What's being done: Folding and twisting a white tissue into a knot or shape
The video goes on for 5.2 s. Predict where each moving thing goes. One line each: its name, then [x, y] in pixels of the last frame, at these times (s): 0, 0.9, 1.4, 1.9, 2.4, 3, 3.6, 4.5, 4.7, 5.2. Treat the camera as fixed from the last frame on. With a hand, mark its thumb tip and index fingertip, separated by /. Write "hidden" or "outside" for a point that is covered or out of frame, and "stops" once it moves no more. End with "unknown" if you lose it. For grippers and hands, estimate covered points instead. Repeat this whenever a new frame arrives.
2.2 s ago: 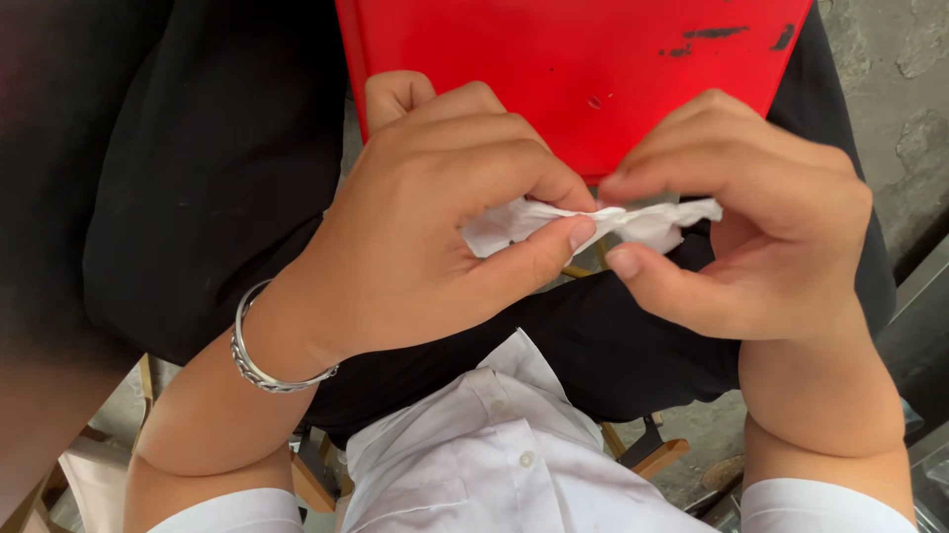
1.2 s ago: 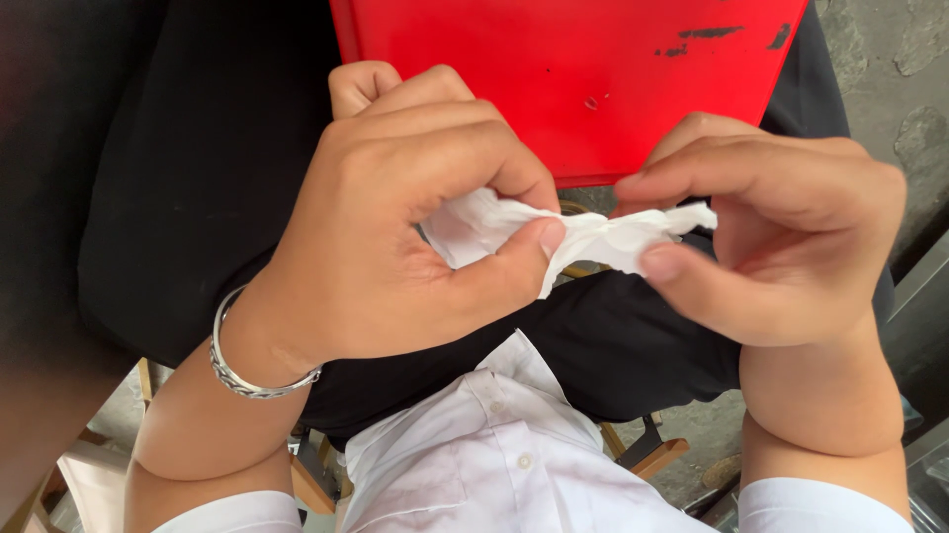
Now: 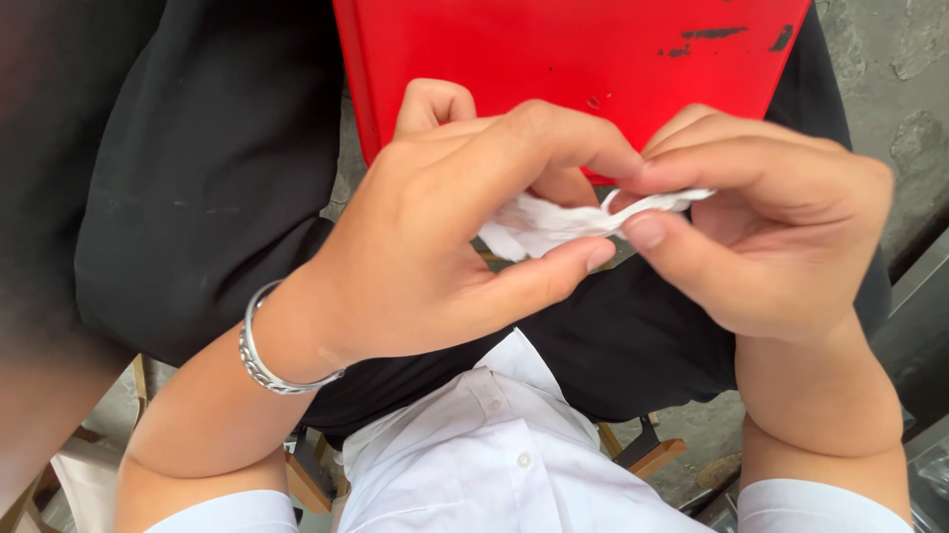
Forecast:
white tissue: [587, 221] [566, 222] [534, 202] [523, 211] [517, 275] [517, 287] [611, 230] [606, 235] [607, 231] [613, 260]
left hand: [602, 239]/[621, 179] [574, 229]/[585, 211] [571, 228]/[551, 180] [557, 237]/[553, 190] [559, 217]/[562, 165] [563, 227]/[559, 165] [604, 223]/[619, 269] [616, 221]/[629, 252] [592, 192]/[617, 216] [560, 158]/[637, 218]
right hand: [620, 213]/[633, 176] [588, 241]/[608, 219] [586, 220]/[598, 227] [580, 231]/[596, 225] [585, 223]/[592, 216] [585, 225]/[594, 223] [617, 211]/[631, 228] [615, 215]/[632, 228] [623, 203]/[642, 219] [616, 212]/[630, 210]

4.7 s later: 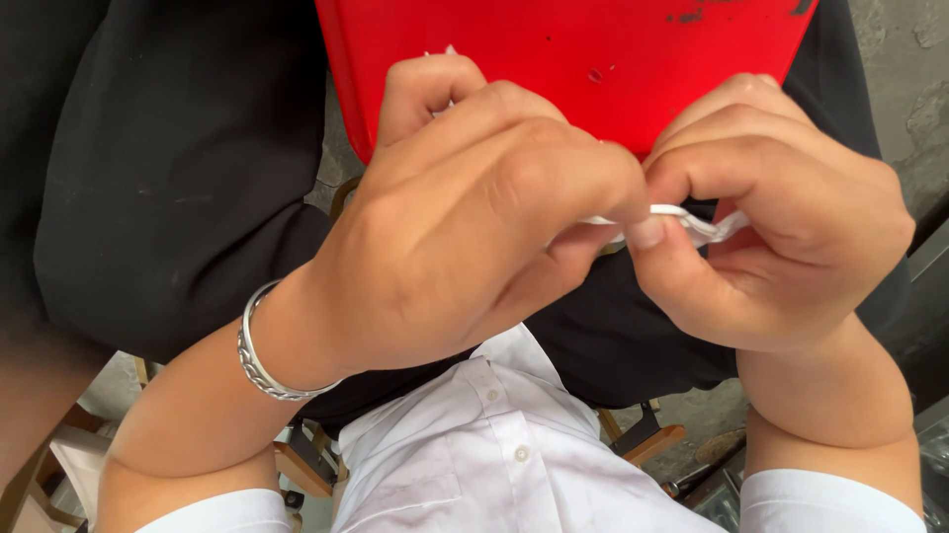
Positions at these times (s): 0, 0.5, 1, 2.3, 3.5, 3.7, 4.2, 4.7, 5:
white tissue: [611, 222] [617, 254] [575, 228] [619, 230] [515, 295] [511, 296] [584, 248] [619, 241] [586, 206]
left hand: [595, 179]/[624, 207] [558, 139]/[647, 209] [566, 250]/[620, 206] [595, 160]/[592, 211] [571, 226]/[569, 272] [553, 235]/[552, 275] [590, 194]/[569, 207] [608, 154]/[585, 205] [595, 201]/[597, 200]
right hand: [630, 190]/[650, 207] [621, 199]/[636, 197] [592, 219]/[624, 211] [603, 220]/[628, 230] [587, 241]/[595, 236] [579, 248]/[589, 241] [582, 196]/[609, 209] [612, 198]/[637, 209] [614, 195]/[630, 193]

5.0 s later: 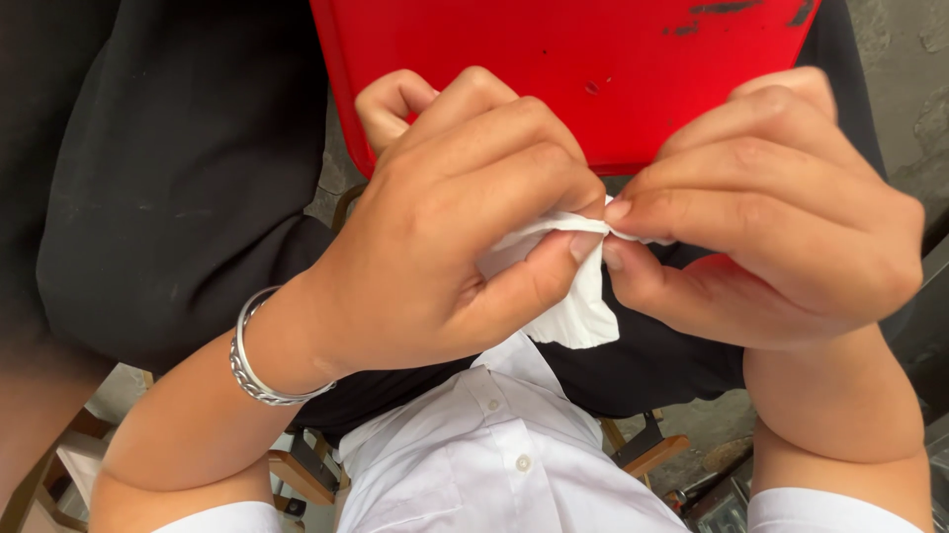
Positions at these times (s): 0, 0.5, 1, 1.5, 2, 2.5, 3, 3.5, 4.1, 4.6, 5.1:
white tissue: [575, 227] [574, 234] [589, 242] [585, 245] [564, 247] [568, 244] [573, 252] [582, 260] [497, 193] [488, 276] [483, 264]
left hand: [582, 223]/[586, 221] [591, 239]/[582, 243] [588, 210]/[573, 225] [592, 237]/[568, 241] [610, 289]/[581, 226] [584, 242]/[532, 228] [578, 250]/[574, 250] [569, 231]/[580, 256] [545, 212]/[524, 176] [555, 219]/[543, 198] [522, 202]/[534, 139]
right hand: [603, 215]/[621, 212] [597, 238]/[621, 234] [596, 227]/[620, 224] [592, 227]/[624, 244] [568, 240]/[610, 230] [569, 236]/[597, 249] [578, 252]/[614, 254] [596, 242]/[623, 256] [567, 225]/[592, 222] [564, 226]/[574, 219] [568, 221]/[557, 222]

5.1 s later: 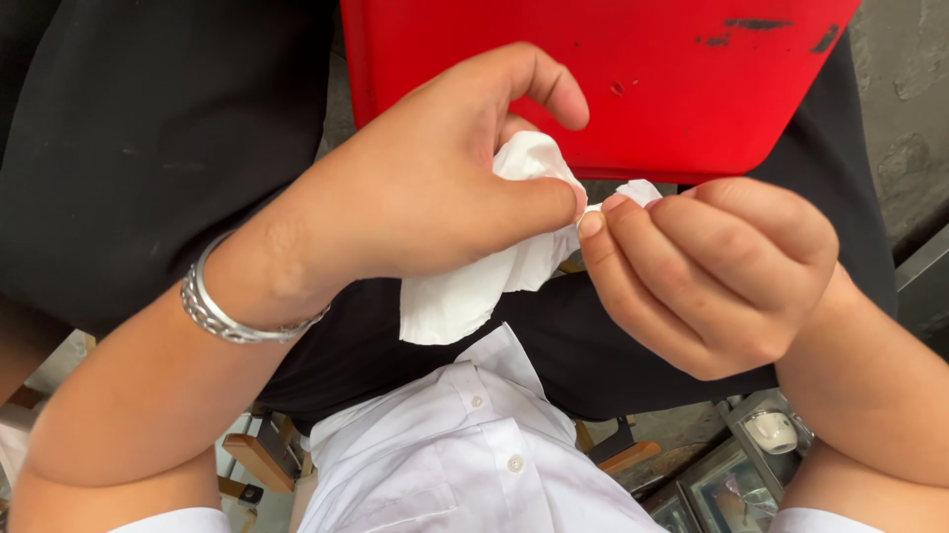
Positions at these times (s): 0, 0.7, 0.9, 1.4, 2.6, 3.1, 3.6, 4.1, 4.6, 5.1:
white tissue: [512, 259] [516, 257] [524, 255] [612, 198] [619, 221] [605, 257] [618, 233] [612, 270] [690, 243] [642, 218]
left hand: [564, 198]/[578, 134] [574, 202]/[582, 145] [575, 199]/[588, 147] [644, 197]/[644, 148] [625, 232]/[650, 183] [554, 249]/[647, 248] [649, 236]/[670, 212] [555, 238]/[638, 252] [584, 205]/[662, 243] [600, 212]/[670, 176]
right hand: [609, 223]/[594, 223] [621, 219]/[595, 222] [617, 219]/[607, 212] [664, 180]/[669, 190] [635, 209]/[651, 219] [617, 245]/[668, 257] [632, 227]/[666, 241] [630, 252]/[673, 273] [655, 242]/[634, 246] [746, 256]/[709, 134]

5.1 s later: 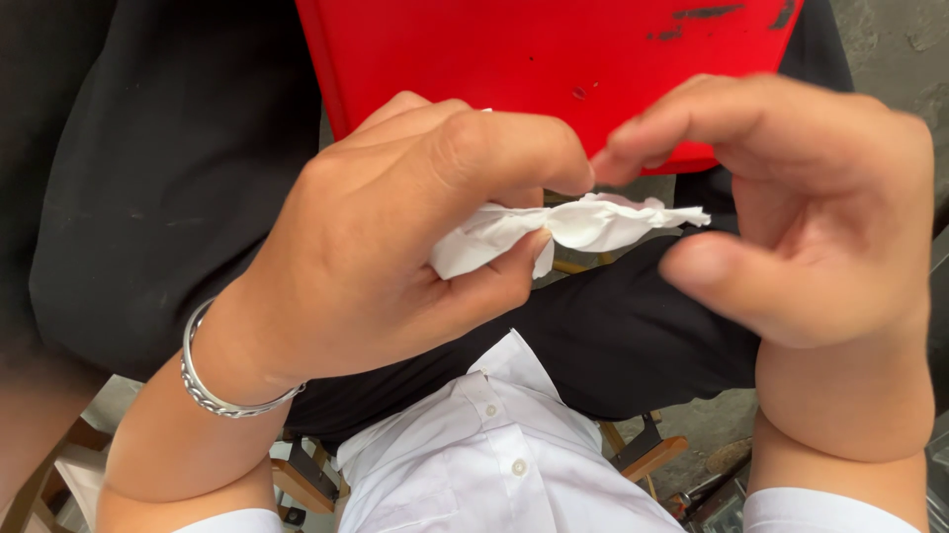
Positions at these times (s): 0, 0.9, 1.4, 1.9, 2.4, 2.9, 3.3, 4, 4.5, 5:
white tissue: [558, 224] [547, 225] [546, 224] [543, 228] [550, 228] [544, 213] [541, 210] [471, 208] [474, 272] [525, 203]
left hand: [528, 222]/[565, 185] [536, 225]/[570, 189] [538, 218]/[568, 194] [581, 259]/[581, 192] [586, 238]/[583, 220] [574, 223]/[592, 204] [585, 219]/[600, 187] [568, 220]/[546, 166] [557, 213]/[540, 158] [557, 199]/[539, 183]
right hand: [666, 248]/[628, 135] [600, 217]/[632, 205] [598, 213]/[624, 203] [597, 213]/[633, 203] [585, 229]/[619, 213] [577, 215]/[610, 194] [571, 210]/[607, 188] [571, 222]/[574, 219] [571, 233]/[589, 206] [577, 196]/[595, 198]

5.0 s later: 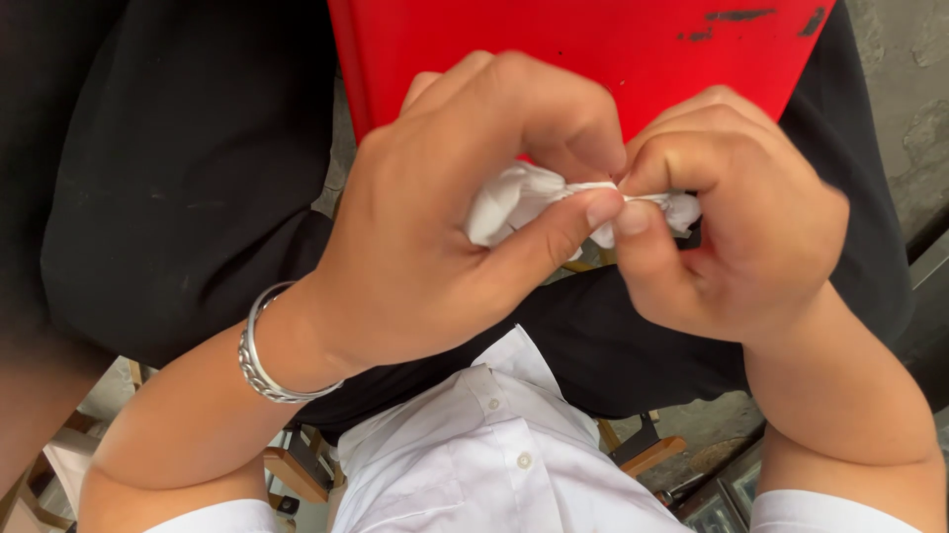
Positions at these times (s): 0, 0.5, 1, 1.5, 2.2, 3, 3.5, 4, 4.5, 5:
white tissue: [571, 191] [570, 221] [618, 257] [609, 224] [630, 250] [639, 241] [638, 232] [631, 229] [599, 225] [586, 227]
left hand: [617, 187]/[598, 170] [614, 257]/[651, 297] [590, 169]/[637, 205] [628, 207]/[649, 192] [617, 183]/[646, 203] [625, 202]/[642, 216] [631, 223]/[619, 221] [629, 227]/[622, 221] [616, 230]/[606, 214] [594, 226]/[597, 227]
right hand: [620, 187]/[635, 190] [638, 214]/[636, 236] [623, 210]/[646, 209] [628, 210]/[648, 214] [626, 223]/[651, 217] [654, 227]/[673, 235] [659, 222]/[673, 227] [607, 217]/[634, 205] [594, 215]/[620, 207] [605, 211]/[624, 226]

